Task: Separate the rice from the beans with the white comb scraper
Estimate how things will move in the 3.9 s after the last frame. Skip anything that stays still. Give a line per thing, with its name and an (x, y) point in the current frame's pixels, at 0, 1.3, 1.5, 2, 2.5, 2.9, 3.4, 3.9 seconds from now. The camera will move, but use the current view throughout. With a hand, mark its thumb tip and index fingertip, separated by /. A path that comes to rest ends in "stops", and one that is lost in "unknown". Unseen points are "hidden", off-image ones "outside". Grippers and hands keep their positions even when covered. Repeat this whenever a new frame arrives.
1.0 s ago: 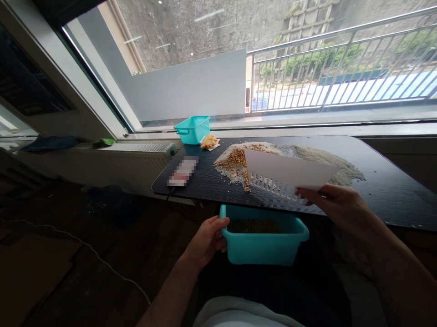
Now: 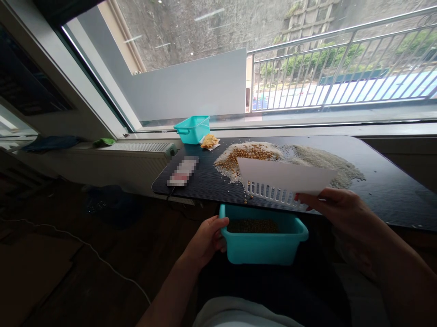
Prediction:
white comb scraper: (282, 183) (274, 184) (287, 178) (288, 165) (279, 169) (285, 173) (282, 175) (278, 176)
right hand: (296, 197)/(296, 196) (286, 199)/(285, 200) (297, 193)/(298, 198) (296, 179)/(298, 184) (289, 181)/(292, 186) (300, 186)/(298, 191) (300, 189)/(297, 191) (295, 188)/(291, 191)

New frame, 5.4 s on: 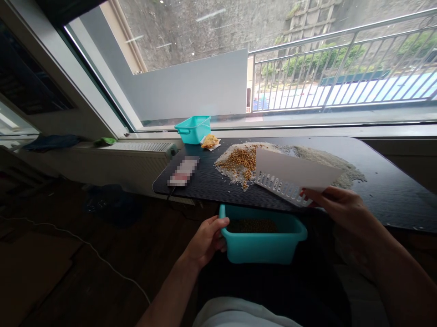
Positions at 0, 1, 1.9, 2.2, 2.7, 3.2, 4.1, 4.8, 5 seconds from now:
white comb scraper: (292, 175) (276, 173) (272, 177) (269, 178) (267, 186) (259, 184) (303, 162) (288, 162) (282, 161)
right hand: (302, 189)/(302, 194) (290, 187)/(286, 190) (288, 189)/(284, 192) (285, 189)/(282, 192) (285, 199)/(281, 200) (270, 198)/(269, 200) (308, 176)/(308, 178) (294, 174)/(296, 179) (289, 172)/(292, 177)

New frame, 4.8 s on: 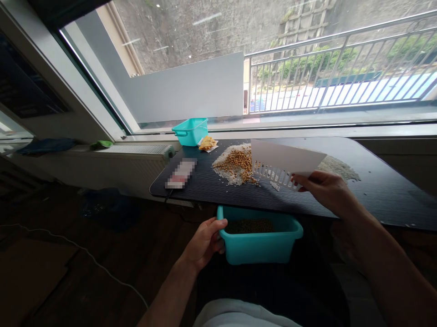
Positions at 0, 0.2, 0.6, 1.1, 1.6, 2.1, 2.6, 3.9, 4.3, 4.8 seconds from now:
white comb scraper: (283, 163) (278, 162) (281, 172) (289, 175) (310, 192) (285, 178) (275, 183) (288, 174) (286, 175) (295, 180)
right hand: (289, 175)/(292, 179) (285, 173)/(288, 178) (291, 184)/(295, 188) (300, 189)/(300, 193) (321, 212)/(323, 210) (297, 194)/(298, 198) (291, 197)/(290, 199) (301, 187)/(299, 190) (301, 188)/(298, 192) (307, 194)/(308, 196)

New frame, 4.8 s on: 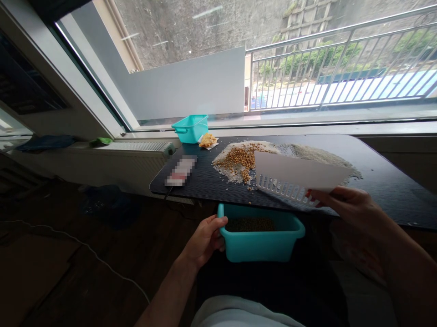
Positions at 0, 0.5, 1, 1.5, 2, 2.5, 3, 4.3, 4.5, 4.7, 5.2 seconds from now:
white comb scraper: (297, 178) (285, 176) (281, 181) (273, 190) (286, 175) (306, 162) (274, 168) (238, 180) (237, 185) (265, 177) (280, 172)
teal plastic tub with beans: (260, 233) (261, 234) (261, 234) (259, 234) (259, 234) (259, 235) (258, 234) (246, 230) (241, 229) (245, 230) (262, 235)
left hand: (229, 217)/(218, 230) (229, 217)/(217, 230) (230, 217)/(218, 230) (229, 217)/(216, 230) (229, 217)/(217, 229) (230, 217)/(218, 229) (228, 216)/(216, 228) (217, 214)/(205, 228) (214, 213)/(202, 227) (218, 214)/(206, 229) (230, 218)/(218, 228)
right hand: (309, 192)/(310, 194) (302, 191)/(300, 195) (297, 193)/(295, 196) (291, 204)/(286, 204) (295, 191)/(295, 194) (310, 177)/(309, 181) (284, 183)/(285, 187) (254, 189)/(251, 189) (252, 192)/(247, 191) (280, 190)/(277, 191) (288, 185)/(289, 191)

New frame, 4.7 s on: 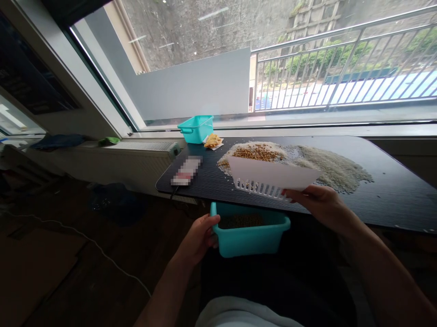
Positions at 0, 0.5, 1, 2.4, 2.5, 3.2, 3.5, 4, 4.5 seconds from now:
white comb scraper: (270, 178) (286, 174) (279, 169) (325, 169) (328, 158) (305, 154) (297, 153) (286, 165) (320, 166)
teal plastic tub with beans: (249, 231) (266, 237) stops
left hand: (222, 214)/(210, 228) (233, 218)/(222, 228) stops
right hand: (285, 192)/(282, 192) (294, 187)/(294, 193) (290, 183)/(289, 188) (331, 187)/(332, 189) (333, 175)/(333, 178) unknown

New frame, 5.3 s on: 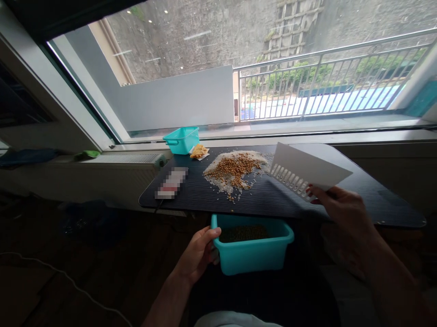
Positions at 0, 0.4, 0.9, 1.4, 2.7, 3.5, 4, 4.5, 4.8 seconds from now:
white comb scraper: (305, 171) (290, 165) (313, 162) (315, 167) (300, 165) (259, 176) (254, 178) (250, 180) (250, 182)
right hand: (309, 186)/(308, 189) (296, 177)/(294, 181) (314, 172)/(315, 176) (322, 178)/(327, 180) (305, 178)/(305, 183) (271, 179)/(269, 180) (268, 183)/(267, 186) (263, 185)/(264, 189) (267, 185)/(264, 185)

